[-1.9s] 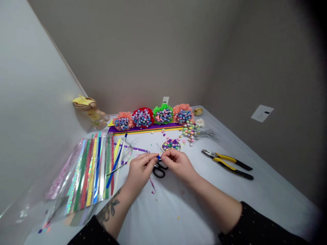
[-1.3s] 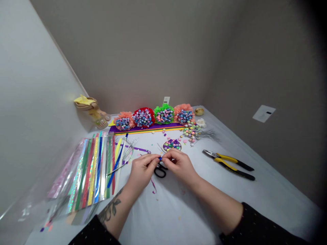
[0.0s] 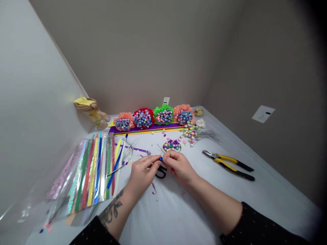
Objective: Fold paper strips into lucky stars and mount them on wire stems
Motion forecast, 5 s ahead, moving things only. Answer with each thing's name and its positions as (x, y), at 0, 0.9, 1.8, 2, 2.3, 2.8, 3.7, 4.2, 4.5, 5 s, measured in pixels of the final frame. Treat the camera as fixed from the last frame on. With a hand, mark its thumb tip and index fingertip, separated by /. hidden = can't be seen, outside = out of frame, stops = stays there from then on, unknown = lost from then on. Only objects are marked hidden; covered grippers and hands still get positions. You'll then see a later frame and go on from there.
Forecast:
right hand: (162, 158)/(165, 163) (164, 161)/(163, 166) (164, 157)/(164, 163) (162, 159)/(164, 163) (162, 158)/(164, 163) (164, 161)/(164, 166) (162, 158)/(164, 163) (161, 159)/(163, 163) (163, 163)/(162, 168) (164, 162)/(165, 169)

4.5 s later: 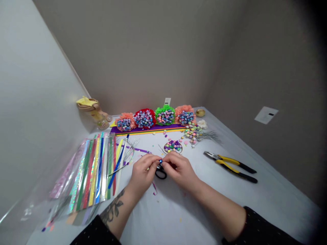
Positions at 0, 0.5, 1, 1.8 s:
blue paper star: (160, 161) (162, 161) (161, 159) (180, 139)
right hand: (164, 163)/(163, 168) (165, 163)/(166, 170) (165, 162)/(162, 161) (182, 141)/(181, 141)

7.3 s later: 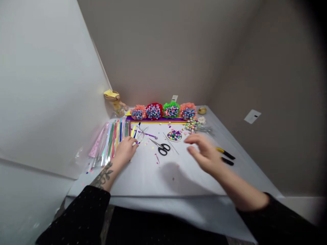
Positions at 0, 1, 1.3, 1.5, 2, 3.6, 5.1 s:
shiny green paper strip: hidden (150, 141) (154, 142) (156, 143) (162, 144) (159, 148) (162, 150)
left hand: (138, 144)/(138, 143) (159, 145)/(157, 151) (159, 146)/(162, 145) (158, 146)/(158, 146) (158, 146)/(161, 146) (153, 138)/(153, 140) (158, 143)/(160, 145)
right hand: (185, 145)/(182, 142) (166, 145)/(163, 145) (164, 148)/(159, 148) (165, 146)/(163, 146) (163, 144)/(166, 145) (161, 152)/(163, 154) (161, 145)/(165, 146)

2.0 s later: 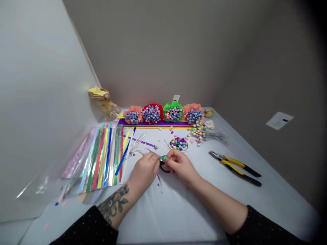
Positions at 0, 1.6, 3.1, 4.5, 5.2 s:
shiny green paper strip: (163, 159) (160, 166) (164, 168) stops
left hand: (157, 160)/(161, 160) (152, 149)/(151, 152) (158, 158)/(160, 160) (161, 159)/(163, 162) (161, 161)/(163, 161)
right hand: (165, 159)/(169, 160) (163, 174)/(166, 177) (163, 163)/(168, 162) (166, 161)/(171, 159) (166, 162)/(170, 160)

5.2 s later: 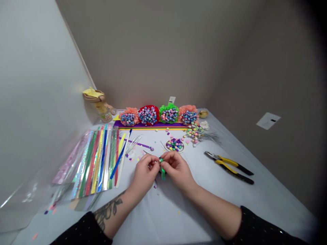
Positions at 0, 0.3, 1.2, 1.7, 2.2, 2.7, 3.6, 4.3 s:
shiny green paper strip: (163, 169) (164, 170) (162, 172) (164, 175) (177, 151) (161, 154) (169, 154) (167, 156)
left hand: (157, 163)/(160, 163) (158, 163)/(160, 165) (159, 164)/(159, 168) (163, 168)/(161, 173) (158, 165)/(158, 172) (156, 160)/(156, 169) (158, 166)/(160, 172) (157, 166)/(160, 170)
right hand: (162, 163)/(166, 161) (163, 162)/(167, 159) (163, 160)/(165, 159) (167, 158)/(168, 164) (193, 137)/(193, 143) (160, 166)/(161, 167) (170, 151)/(173, 157) (161, 164)/(165, 168)

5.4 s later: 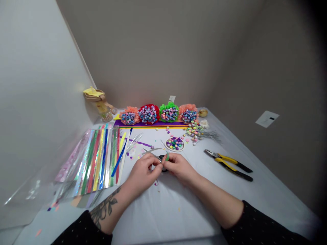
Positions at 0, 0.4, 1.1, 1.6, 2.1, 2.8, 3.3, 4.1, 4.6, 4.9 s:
shiny green paper strip: (167, 157) (164, 154) (157, 155) (157, 156) (159, 155) (160, 155) (162, 156) stops

